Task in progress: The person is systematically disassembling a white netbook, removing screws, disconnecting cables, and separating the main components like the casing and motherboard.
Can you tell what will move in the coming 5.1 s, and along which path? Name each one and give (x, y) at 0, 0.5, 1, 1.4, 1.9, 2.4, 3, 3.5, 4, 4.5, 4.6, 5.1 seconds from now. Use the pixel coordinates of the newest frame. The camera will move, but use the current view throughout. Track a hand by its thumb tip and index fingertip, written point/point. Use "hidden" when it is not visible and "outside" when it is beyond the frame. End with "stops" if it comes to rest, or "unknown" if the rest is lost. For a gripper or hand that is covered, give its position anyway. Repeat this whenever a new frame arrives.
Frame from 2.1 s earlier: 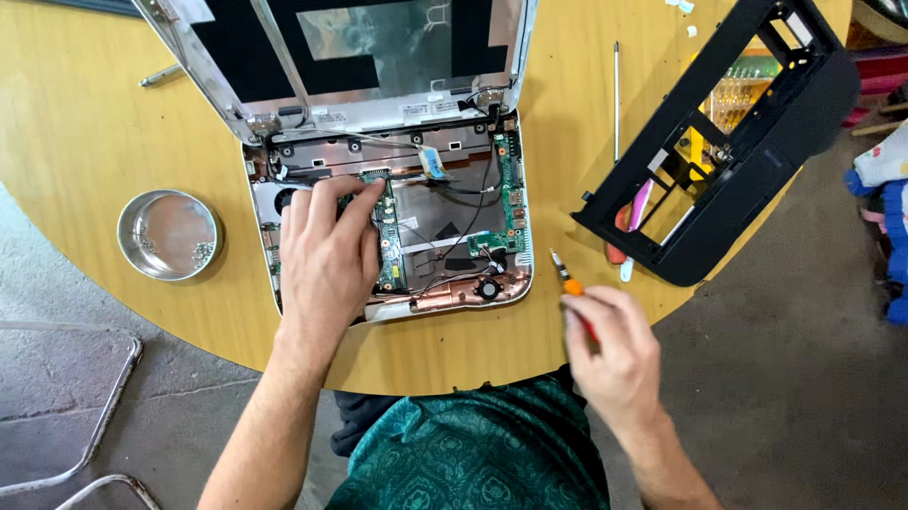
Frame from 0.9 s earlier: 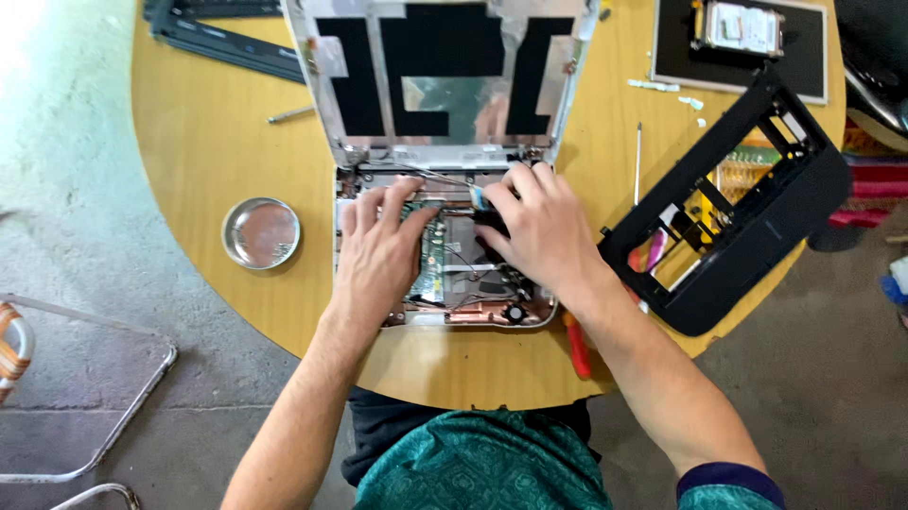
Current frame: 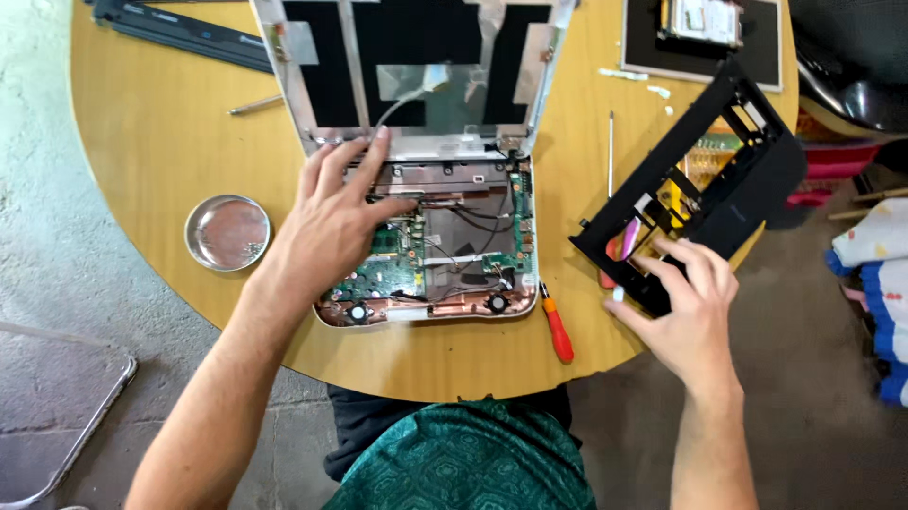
black plastic palmrest frame: (691, 191) (708, 205) (466, 302) (448, 339) (456, 303) (471, 261) (543, 297) (533, 273) (547, 258) (611, 212) (609, 211) (651, 224)
gray display cable with blue connector: (402, 101) (402, 102) (418, 120) (424, 133) (422, 138) (405, 145) (417, 148) (417, 148) (417, 148) (417, 148) (417, 148) (407, 134)
left hand: (367, 220)/(410, 207) (354, 216)/(414, 206) (375, 228)/(362, 233) (379, 229)/(408, 195) (373, 217)/(401, 190) (393, 229)/(410, 198) (395, 220)/(412, 196) (395, 215)/(415, 193) (379, 205)/(399, 185) (329, 199)/(360, 165) (333, 197)/(360, 166) (339, 196)/(358, 136)
right hand: (606, 306)/(636, 261) (616, 320)/(656, 318) (432, 438)/(477, 400) (433, 483)/(468, 434) (415, 444)/(460, 404) (415, 392)/(442, 360) (421, 327)/(472, 335) (461, 342)/(491, 273) (561, 345)/(553, 260) (595, 317)/(619, 237) (593, 314)/(616, 237) (615, 342)/(654, 254)

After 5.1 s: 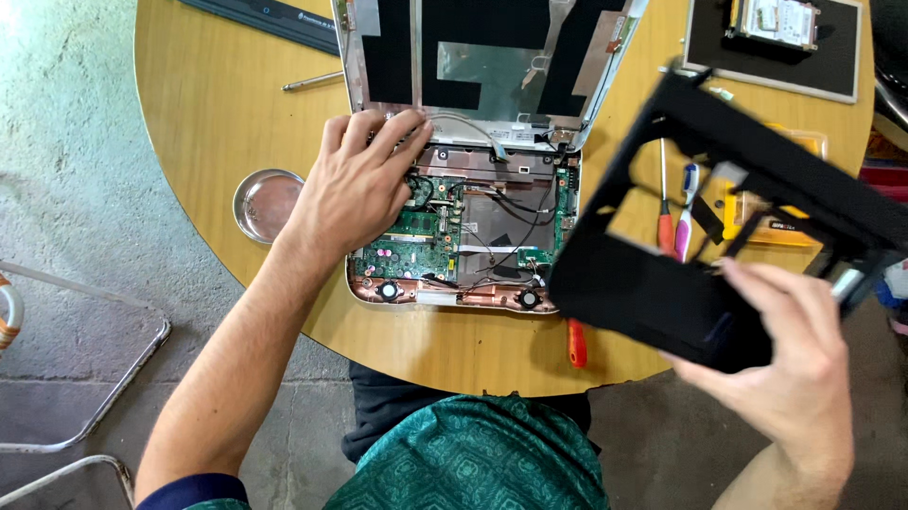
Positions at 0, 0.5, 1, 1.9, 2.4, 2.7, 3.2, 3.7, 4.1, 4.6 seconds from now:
black plastic palmrest frame: (724, 234) (504, 294) (530, 301) (673, 264) (684, 260) (681, 253) (675, 262) stops
gray display cable with blue connector: (465, 122) (467, 141) stops
left hand: (399, 180)/(426, 121) (374, 211)/(390, 172) (355, 210)/(370, 166) (359, 194)/(386, 163) (363, 203)/(390, 163) (357, 198)/(380, 159) (357, 159)/(355, 159) (357, 163)/(344, 163) (356, 155)/(346, 160) (339, 182)/(345, 160)
right hand: (671, 353)/(727, 266) (524, 387)/(512, 300) (537, 398)/(530, 309) (631, 361)/(670, 289) (634, 350)/(677, 284) (618, 344)/(673, 271) (380, 185)/(382, 170) (375, 172)/(378, 165) (374, 168)/(372, 158) (372, 178)/(366, 165)

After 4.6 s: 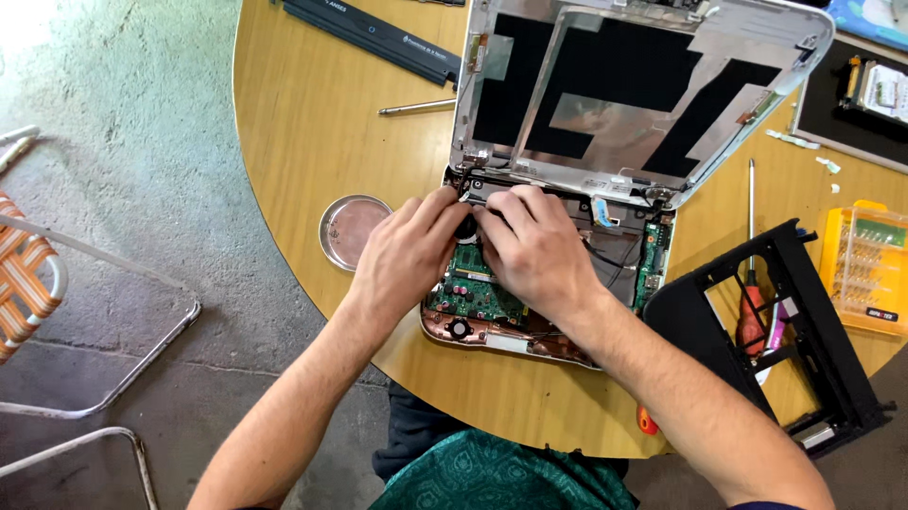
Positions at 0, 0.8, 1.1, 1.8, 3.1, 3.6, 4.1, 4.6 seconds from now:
left hand: (451, 228)/(461, 208) (438, 230)/(459, 208) (438, 233)/(459, 212) (443, 229)/(453, 220) (451, 233)/(461, 225) (466, 234)/(469, 230) (462, 250)/(471, 226) (471, 239)/(490, 221)
right hand: (486, 229)/(482, 216) (481, 226)/(482, 219) (479, 229)/(478, 223) (480, 223)/(482, 216) (496, 245)/(483, 231) (517, 248)/(504, 239) (699, 418)/(758, 376) (683, 411)/(753, 369)

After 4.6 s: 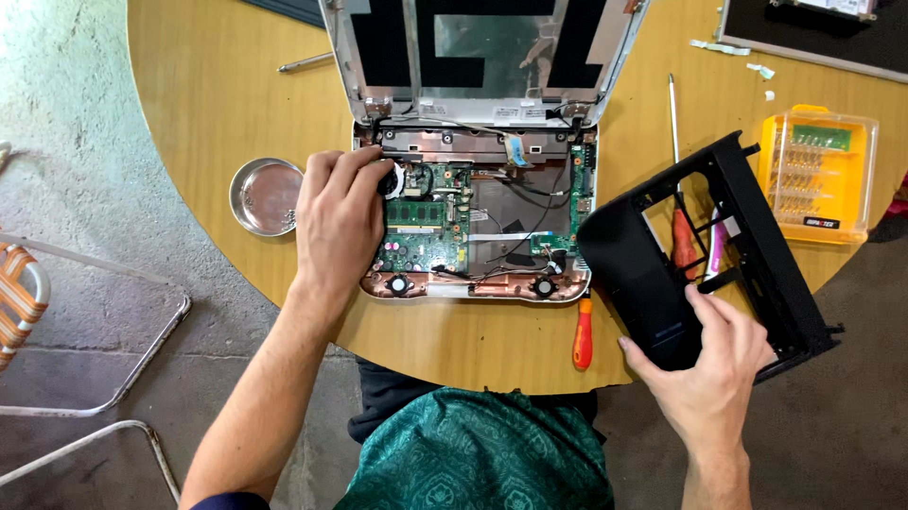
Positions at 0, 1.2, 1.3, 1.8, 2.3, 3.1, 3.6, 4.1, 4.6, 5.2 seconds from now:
black plastic palmrest frame: (702, 269) (497, 290) (479, 289) (463, 267) (497, 260) (491, 241) stops
left hand: (372, 183)/(387, 161) (365, 284)/(384, 248) (353, 295)/(368, 268) (349, 248)/(344, 230) (383, 239)/(381, 219) (387, 221)/(382, 197) (393, 220)/(352, 170) (404, 227)/(401, 193) (477, 221)/(471, 220) (458, 202)/(460, 200)
right hand: (627, 342)/(692, 290) (508, 368)/(501, 313) (492, 361)/(482, 315) (655, 240)/(664, 232) (483, 252)/(487, 251) (492, 236)/(487, 235) (507, 333)/(505, 253) (523, 321)/(506, 255) (524, 322)/(513, 255) (529, 319)/(515, 251)

